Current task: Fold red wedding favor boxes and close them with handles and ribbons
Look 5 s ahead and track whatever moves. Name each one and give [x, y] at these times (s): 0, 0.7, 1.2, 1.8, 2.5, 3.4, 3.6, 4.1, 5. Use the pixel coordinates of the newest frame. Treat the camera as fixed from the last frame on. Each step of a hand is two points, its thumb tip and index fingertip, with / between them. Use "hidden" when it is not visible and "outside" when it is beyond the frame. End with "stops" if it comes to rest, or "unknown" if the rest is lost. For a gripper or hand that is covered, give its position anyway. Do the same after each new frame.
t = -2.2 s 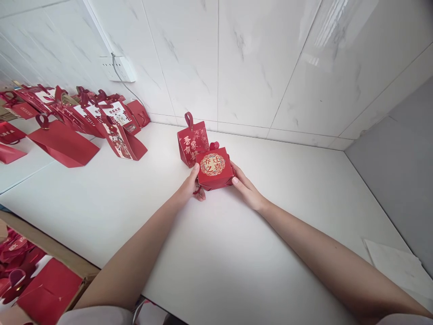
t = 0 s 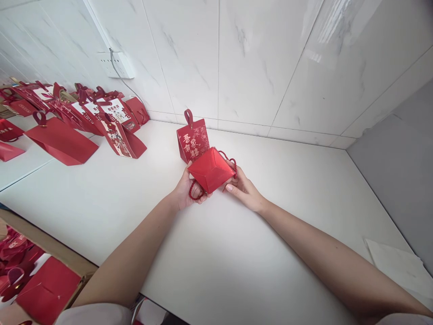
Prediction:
left hand: [194, 162]/[214, 185] [192, 161]/[213, 188] [192, 161]/[213, 188] [191, 160]/[214, 188] [193, 160]/[217, 184] [193, 160]/[217, 184] [194, 160]/[216, 179] [204, 168]/[204, 157] [215, 183]/[201, 152]
right hand: [227, 187]/[226, 160] [226, 187]/[226, 160] [226, 187]/[226, 160] [224, 189]/[227, 160] [224, 190]/[227, 160] [225, 189]/[227, 160] [229, 184]/[227, 159] [235, 175]/[236, 154] [229, 179]/[225, 167]

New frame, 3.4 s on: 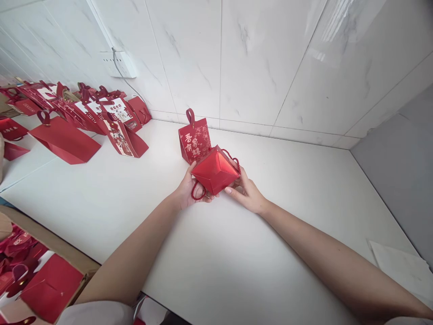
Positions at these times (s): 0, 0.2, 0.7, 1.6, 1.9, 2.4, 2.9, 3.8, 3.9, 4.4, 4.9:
red favor box with ribbon bow and gold emblem: [216, 172] [215, 169] [219, 166] [220, 168] [220, 168] [221, 167] [222, 167] [214, 170] [207, 165] [215, 169] [216, 170]
left hand: [195, 159]/[219, 184] [195, 159]/[218, 178] [206, 167]/[205, 157] [216, 183]/[202, 151] [216, 183]/[202, 152] [215, 182]/[202, 152] [215, 182]/[202, 153] [199, 167]/[201, 154] [188, 160]/[200, 158] [197, 162]/[209, 165] [199, 163]/[210, 166]
right hand: [227, 189]/[229, 160] [231, 184]/[229, 159] [237, 174]/[238, 154] [231, 179]/[226, 166] [231, 178]/[227, 166] [231, 177]/[227, 164] [231, 177]/[227, 164] [239, 172]/[231, 161] [245, 167]/[233, 164] [233, 175]/[222, 177] [236, 173]/[223, 180]

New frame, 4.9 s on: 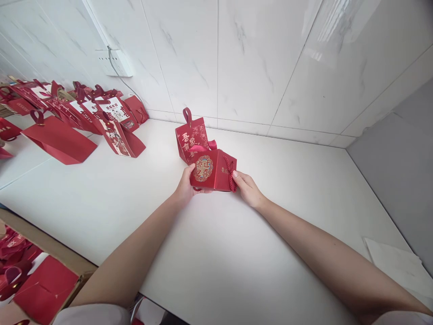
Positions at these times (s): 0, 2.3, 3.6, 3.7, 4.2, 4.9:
red favor box with ribbon bow and gold emblem: [213, 170] [230, 174] [222, 162] [222, 163] [224, 181] [222, 183]
left hand: [196, 162]/[207, 166] [208, 176]/[210, 170] [214, 180]/[207, 154] [215, 182]/[206, 153] [212, 191]/[218, 163] [205, 179]/[204, 183]

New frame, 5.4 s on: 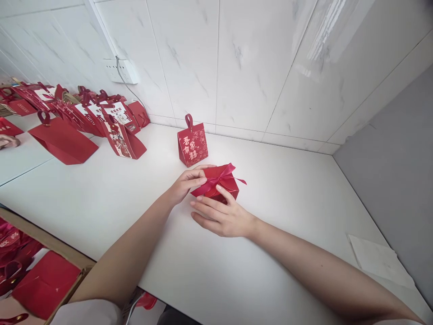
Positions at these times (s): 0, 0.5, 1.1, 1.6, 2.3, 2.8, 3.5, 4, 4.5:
red favor box with ribbon bow and gold emblem: [219, 184] [219, 183] [208, 189] [212, 190] [216, 167] [214, 161] [213, 165] [215, 166] [217, 171]
left hand: [207, 179]/[202, 188] [205, 172]/[208, 182] [209, 176]/[193, 181] [211, 180]/[206, 163] [206, 169]/[205, 160] [205, 169]/[208, 162] [192, 160]/[217, 179] [194, 161]/[217, 178] [196, 179]/[200, 163]
right hand: [204, 217]/[195, 217] [204, 215]/[198, 204] [213, 215]/[200, 217] [226, 200]/[228, 156] [232, 171]/[232, 154] [228, 177]/[229, 159] [227, 179]/[226, 160] [227, 179]/[227, 161] [236, 172]/[236, 174]

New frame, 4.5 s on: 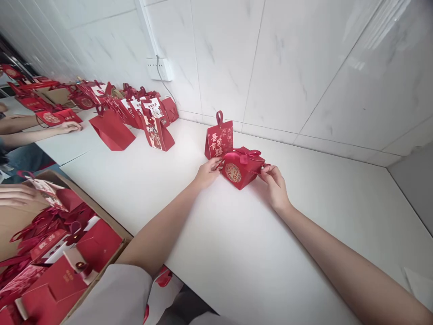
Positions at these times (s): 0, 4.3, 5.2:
red favor box with couple illustration and loop handle: [157, 132] [157, 132] [190, 132]
left hand: [220, 174]/[224, 159] [112, 144]/[109, 138] unknown
right hand: [263, 171]/[263, 173] [245, 183]/[246, 194] [245, 180]/[245, 191]

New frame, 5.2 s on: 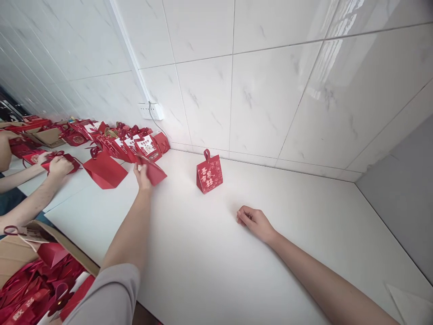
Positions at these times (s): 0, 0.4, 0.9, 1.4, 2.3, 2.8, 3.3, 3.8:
red favor box with couple illustration and loop handle: [183, 173] [204, 173] [238, 193] [238, 193] [245, 212] stops
right hand: [238, 212]/[240, 223] [250, 204]/[242, 199] [243, 204]/[246, 187] [243, 205]/[245, 189] [253, 211]/[255, 198] [255, 211]/[249, 198] [254, 211]/[248, 198] [253, 211]/[255, 196]

